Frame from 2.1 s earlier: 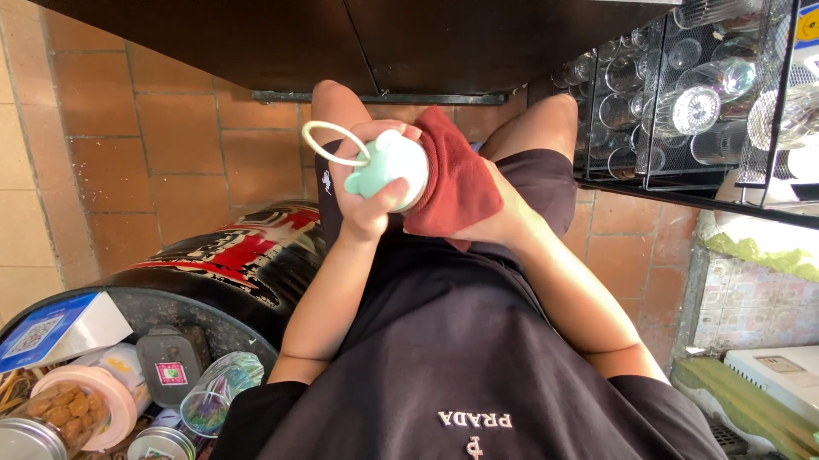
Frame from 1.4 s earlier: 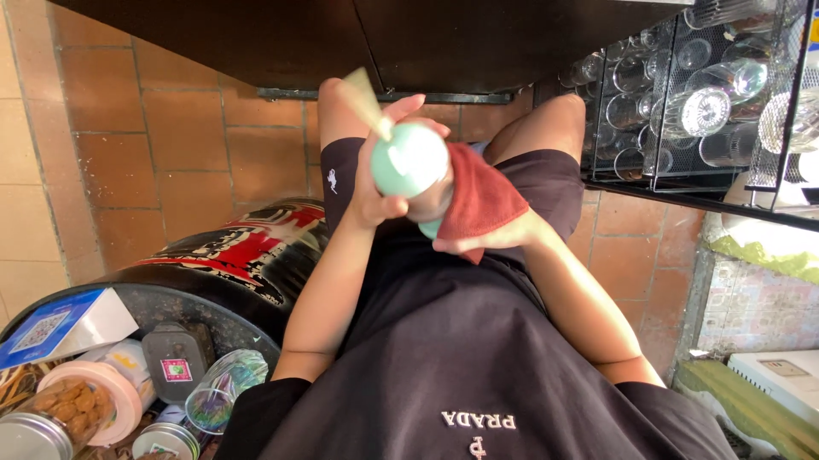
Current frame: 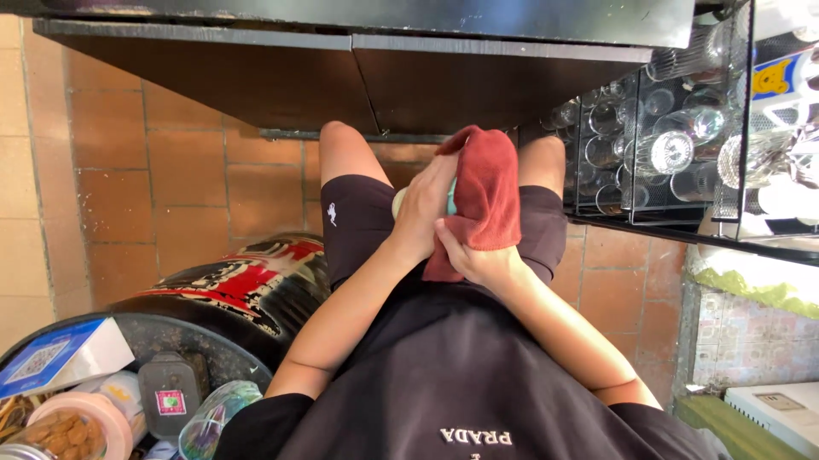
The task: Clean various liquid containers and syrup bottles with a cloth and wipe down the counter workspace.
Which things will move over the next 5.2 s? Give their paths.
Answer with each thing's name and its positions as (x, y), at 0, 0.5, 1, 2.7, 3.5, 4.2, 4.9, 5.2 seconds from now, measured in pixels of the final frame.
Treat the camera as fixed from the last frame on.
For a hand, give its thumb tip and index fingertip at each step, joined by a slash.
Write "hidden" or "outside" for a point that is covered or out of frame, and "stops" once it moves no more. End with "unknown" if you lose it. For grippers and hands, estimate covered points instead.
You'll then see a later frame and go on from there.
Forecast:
dark red cloth: (486, 192) (502, 160) (528, 141) outside (465, 124) (427, 169) (428, 152) (415, 136)
stacked mint and beige container with loop handle: (433, 199) (447, 183) (454, 130) hidden outside stops
left hand: (472, 194)/(471, 159) (489, 187)/(475, 127) (497, 89)/(462, 30) (482, 151)/(482, 134) (441, 127)/(433, 97) unknown
right hand: (439, 229)/(442, 200) (496, 194)/(476, 181) (490, 172)/(513, 119) outside (448, 171)/(439, 97) (384, 161)/(393, 140) (384, 189)/(407, 167) (358, 134)/(380, 104)

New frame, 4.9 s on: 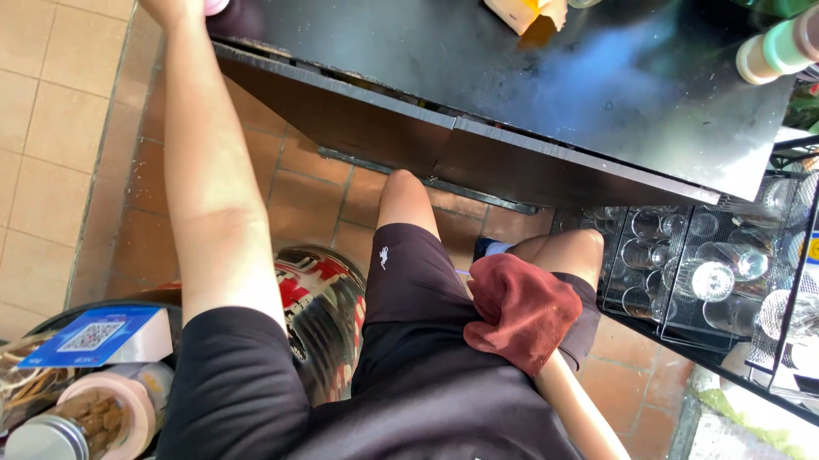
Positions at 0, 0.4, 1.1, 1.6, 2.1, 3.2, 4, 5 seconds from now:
dark red cloth: (522, 309) (527, 315) (577, 285) (533, 362) (579, 380) (597, 399) (591, 381) (559, 318)
pink straw cup with mint lid and flower: hidden (267, 37) (502, 283) (508, 282) (497, 306) (472, 313) (491, 292) (494, 298)
right hand: (470, 325)/(499, 317) (470, 287)/(502, 275) (532, 327)/(574, 297) (501, 371)/(519, 350) (536, 409)/(561, 343) (642, 430)/(595, 362) outside/(508, 383) (516, 351)/(513, 318)

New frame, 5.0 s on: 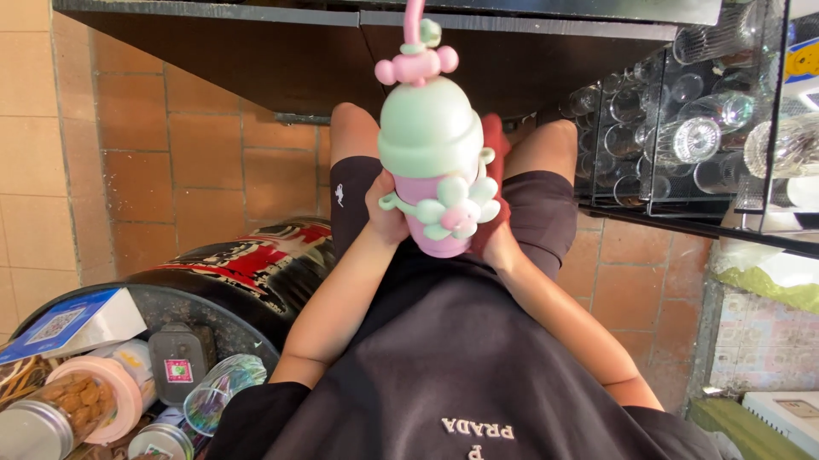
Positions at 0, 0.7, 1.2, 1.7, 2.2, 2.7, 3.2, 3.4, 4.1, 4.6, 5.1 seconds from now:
dark red cloth: (495, 160) (496, 228) (520, 165) (489, 222) (505, 232) (495, 204) (513, 192) (517, 187) (502, 223) (523, 210) (506, 252)
pink straw cup with mint lid and flower: (435, 169) (436, 163) (427, 142) (422, 165) (435, 192) (417, 179) (399, 154) (402, 155) (420, 187) (417, 160) (429, 233)
left hand: (375, 167)/(426, 139) (393, 221)/(403, 132) (447, 219)/(434, 149) (427, 246)/(414, 154) (374, 218)/(415, 105) (391, 187)/(389, 105) (366, 161)/(361, 92) (367, 159)/(362, 92) (377, 213)/(389, 117) (358, 191)/(333, 107) (385, 252)/(419, 157)
right hand: (458, 204)/(454, 178) (479, 216)/(472, 192) (452, 227)/(478, 171) (471, 208)/(463, 175) (483, 227)/(465, 180) (423, 249)/(459, 142) (413, 200)/(476, 115) (412, 199)/(451, 119) (459, 280)/(432, 161) (472, 196)/(499, 157) (448, 279)/(452, 182)

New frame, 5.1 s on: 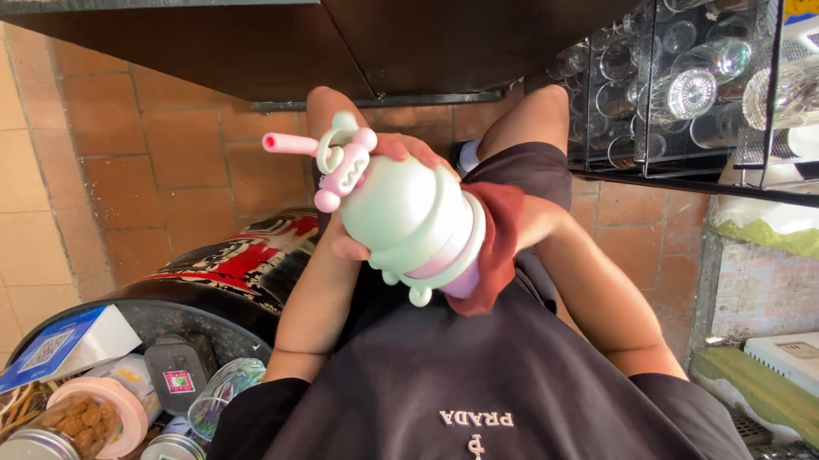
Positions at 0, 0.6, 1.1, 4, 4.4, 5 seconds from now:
dark red cloth: (498, 240) (512, 172) (499, 218) (481, 170) (483, 169) (492, 153)
pink straw cup with mint lid and flower: (415, 227) (434, 189) (417, 195) hidden hidden outside
left hand: (371, 251)/(397, 147) (444, 229)/(434, 142) (400, 227)/(411, 131) unknown
right hand: (440, 272)/(436, 170) (437, 265)/(454, 174) (504, 187)/(462, 156) (471, 192)/(474, 169) (470, 189)/(480, 157) (483, 179)/(480, 157)

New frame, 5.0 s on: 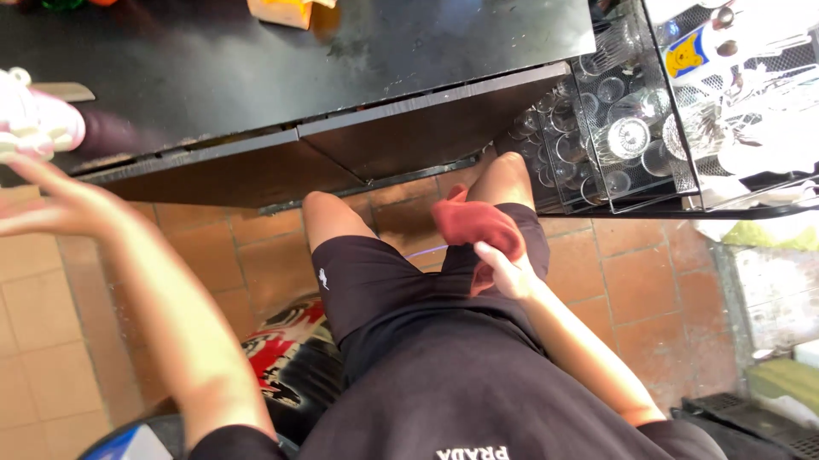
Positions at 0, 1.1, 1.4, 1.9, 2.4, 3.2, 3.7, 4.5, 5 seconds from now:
dark red cloth: (476, 226) (488, 5) (430, 42) (396, 54) (425, 52) (522, 30) (361, 62) (244, 98) (246, 99)
right hand: (473, 250)/(466, 232) outside/(578, 3) (508, 55)/(479, 35) (356, 96)/(355, 39) (444, 54)/(435, 11) (524, 31)/outside (343, 100)/(332, 55) outside (408, 2)/outside

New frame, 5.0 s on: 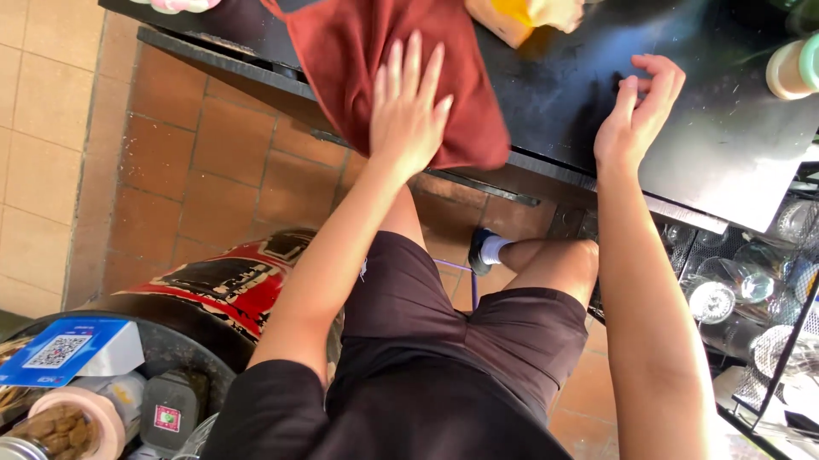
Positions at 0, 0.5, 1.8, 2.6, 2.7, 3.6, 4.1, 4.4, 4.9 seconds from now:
dark red cloth: (399, 79) hidden hidden (440, 48) (438, 48) (570, 262) (729, 139) (738, 91) (717, 154)
right hand: (631, 82)/(636, 62) (628, 82)/(634, 64) (631, 86)/(639, 70) (631, 80)/(662, 63) (632, 77)/(664, 64) (522, 266)/(539, 232) (653, 140)/(691, 99) (657, 56)/(674, 37) (678, 162)/(695, 128)

